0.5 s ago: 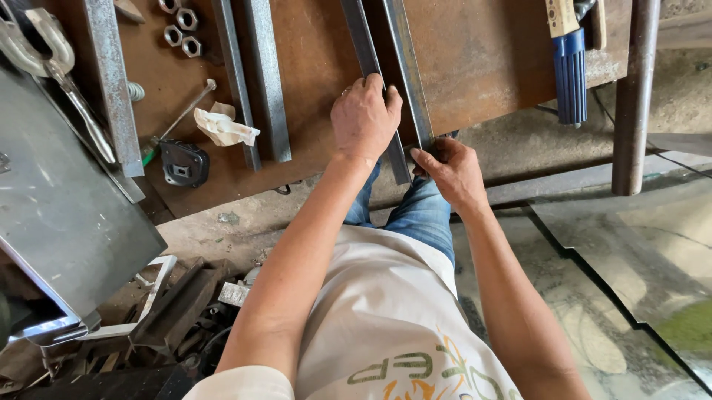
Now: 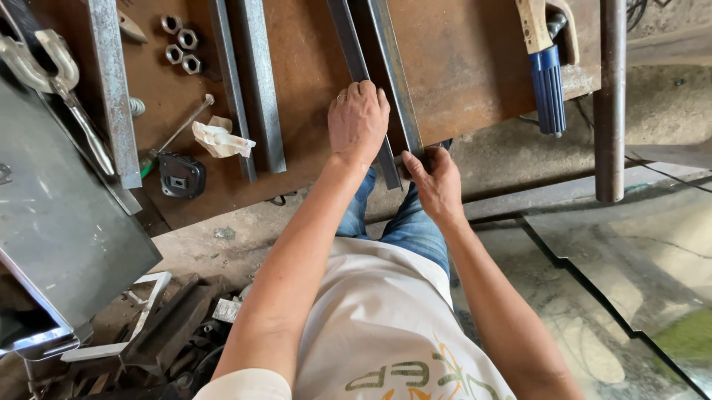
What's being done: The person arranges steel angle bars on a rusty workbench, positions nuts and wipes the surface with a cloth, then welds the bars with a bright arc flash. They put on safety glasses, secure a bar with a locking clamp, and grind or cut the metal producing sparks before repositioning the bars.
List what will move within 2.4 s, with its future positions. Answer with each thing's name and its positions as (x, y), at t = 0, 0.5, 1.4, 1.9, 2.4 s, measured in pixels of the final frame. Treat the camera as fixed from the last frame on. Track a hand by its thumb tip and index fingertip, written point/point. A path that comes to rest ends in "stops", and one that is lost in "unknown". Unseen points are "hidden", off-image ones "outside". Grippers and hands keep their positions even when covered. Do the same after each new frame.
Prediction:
dark steel angle bar: (362, 78) (363, 52) (367, 66) (367, 65) (351, 83)
steel angle bar with rusty edge: (396, 76) (401, 52) (403, 63) (402, 61) (371, 74)
left hand: (383, 88)/(371, 97) (380, 42)/(369, 51) (375, 64)/(358, 70) (366, 58)/(353, 73) (336, 57)/(365, 61)
right hand: (406, 156)/(411, 155) (410, 128)/(417, 126) (404, 108)/(414, 104) (404, 110)/(409, 108) (384, 129)/(384, 125)

